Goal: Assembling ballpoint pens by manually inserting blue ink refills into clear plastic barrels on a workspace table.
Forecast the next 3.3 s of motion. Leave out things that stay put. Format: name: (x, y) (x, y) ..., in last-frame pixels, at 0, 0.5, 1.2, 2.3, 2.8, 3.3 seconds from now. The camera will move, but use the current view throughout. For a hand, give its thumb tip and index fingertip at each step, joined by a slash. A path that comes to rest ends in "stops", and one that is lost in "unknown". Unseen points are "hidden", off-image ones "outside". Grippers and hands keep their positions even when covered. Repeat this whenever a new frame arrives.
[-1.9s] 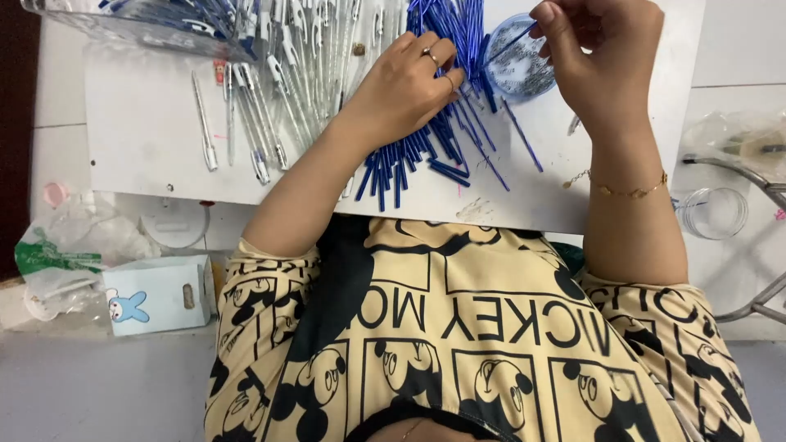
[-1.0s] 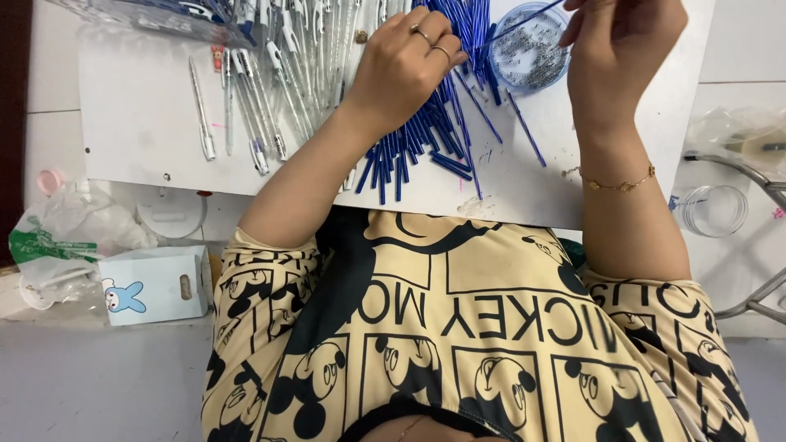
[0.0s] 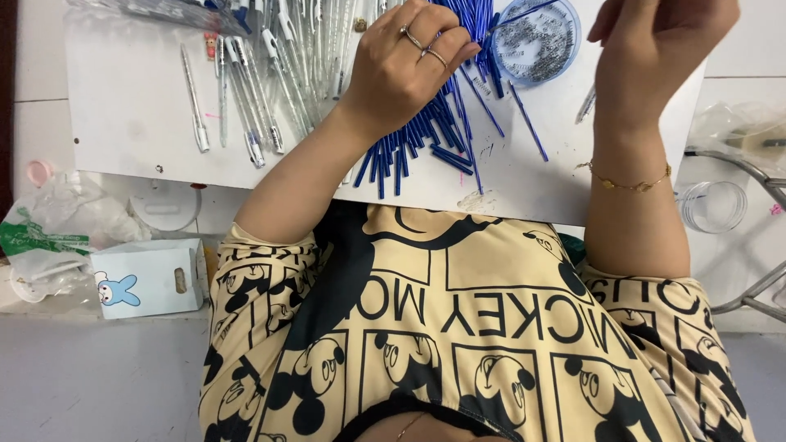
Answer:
blue ink refill: (536, 9) (533, 15) (510, 24) hidden hidden (486, 7)
right hand: outside/(637, 13) outside/(631, 12) outside/(557, 21) (485, 28)/(489, 28) outside/(577, 3) outside/(538, 13)

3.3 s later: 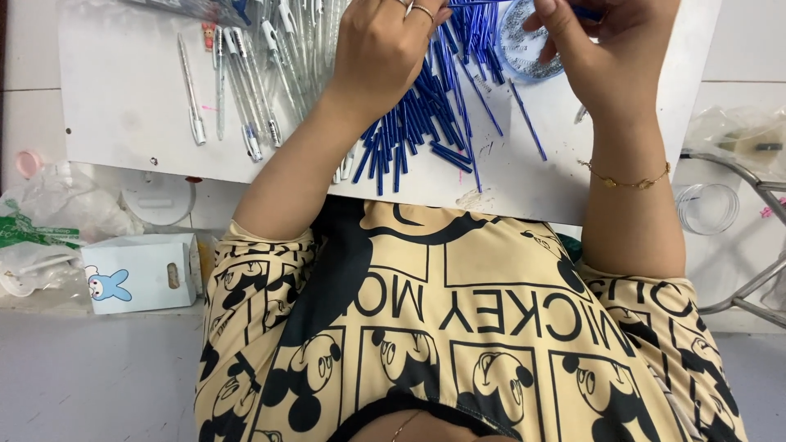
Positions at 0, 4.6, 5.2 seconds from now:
right hand: outside/(543, 10) (472, 71)/(481, 51) (470, 92)/(475, 71)

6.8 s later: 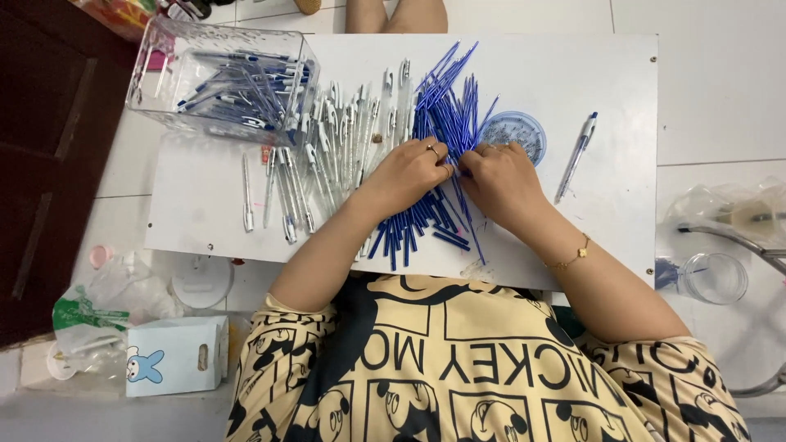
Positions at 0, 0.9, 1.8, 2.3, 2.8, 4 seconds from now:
left hand: (447, 170)/(439, 172) (449, 162)/(441, 166) (441, 154)/(433, 152) (443, 183)/(436, 163) (438, 161)/(439, 162) (438, 163)/(447, 167)
right hand: (466, 179)/(467, 171) (472, 178)/(480, 171) (471, 182)/(481, 177) (470, 190)/(479, 177) (484, 171)/(475, 163) (473, 179)/(473, 171)

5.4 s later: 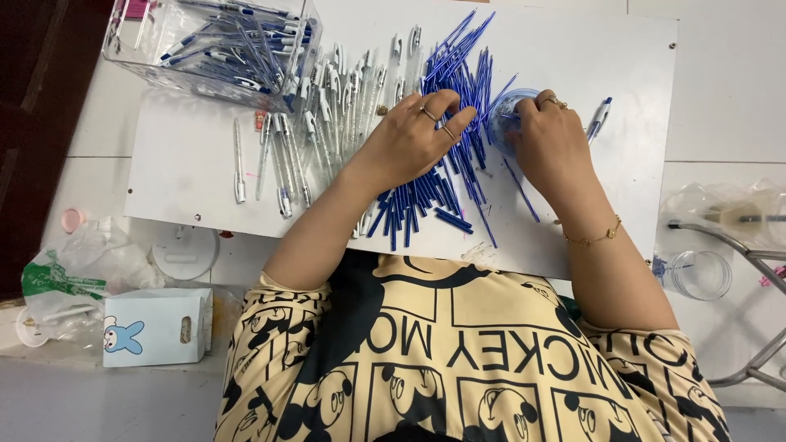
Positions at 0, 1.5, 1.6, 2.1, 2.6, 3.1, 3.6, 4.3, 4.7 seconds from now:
blue ink refill: hidden (514, 126) (518, 132) (509, 136) (507, 136) (512, 129) (508, 139) (511, 135) (507, 141)
left hand: (455, 130)/(477, 104) (455, 139)/(478, 121) (448, 137)/(474, 121) (474, 129)/(474, 114) (477, 129)/(471, 119) (466, 121)/(472, 119) stops
right hand: (522, 131)/(524, 114) (524, 125)/(526, 122) (524, 115)/(525, 123) (477, 128)/(484, 125) (481, 127)/(476, 125) (491, 123)/(485, 122) (492, 125)/(478, 124) (485, 124)/(479, 117) (497, 123)/(481, 120)

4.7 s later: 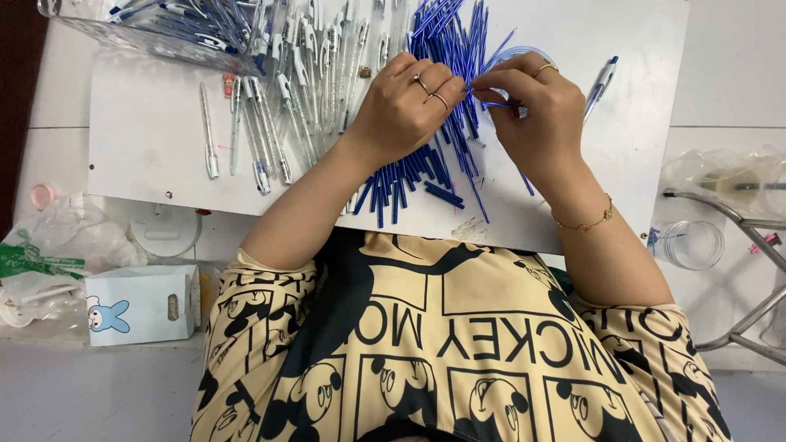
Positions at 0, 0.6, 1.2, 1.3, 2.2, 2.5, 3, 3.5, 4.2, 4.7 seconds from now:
blue ink refill: (505, 106) (515, 102) (506, 107) (507, 105) (516, 103) (511, 105) (514, 101) (530, 93) (520, 104) (499, 114)
left hand: (463, 82)/(459, 79) (465, 88)/(455, 84) (462, 89)/(466, 82) (460, 91)/(469, 84) (460, 95)/(462, 95) (464, 98)/(466, 92) (465, 96)/(459, 90) (463, 98)/(460, 94) (464, 99)/(463, 96) (462, 97)/(462, 87)
right hand: (494, 86)/(476, 82) (495, 80)/(478, 84) (482, 83)/(481, 89) (486, 83)/(488, 93) (495, 87)/(480, 88) (484, 90)/(478, 111) (472, 93)/(473, 106) (470, 92)/(488, 95) (465, 94)/(489, 98) (465, 95)/(471, 97)

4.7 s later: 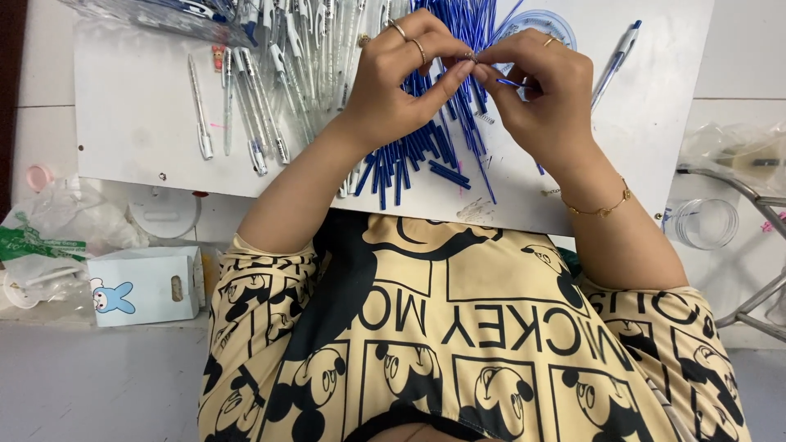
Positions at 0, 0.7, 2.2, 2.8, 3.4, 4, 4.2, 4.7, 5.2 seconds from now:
blue ink refill: (511, 83) hidden (575, 38) (557, 43) (524, 55) (488, 14) stops
short dark blue tube: hidden hidden hidden hidden hidden hidden (482, 97) (462, 94) (464, 97)
left hand: (472, 64)/(472, 53) (471, 66)/(474, 55) (470, 59)/(462, 53) (463, 49)/(457, 45) (470, 62)/(469, 54) (449, 27)/(444, 19) stops
right hand: (474, 63)/(480, 65) (493, 59)/(483, 84) (662, 7)/(532, 43) (622, 6)/(513, 48) (575, 24)/(483, 61) (473, 112)/(485, 79) (470, 128)/(484, 90) (483, 106)/(486, 99) (482, 113)/(488, 98)

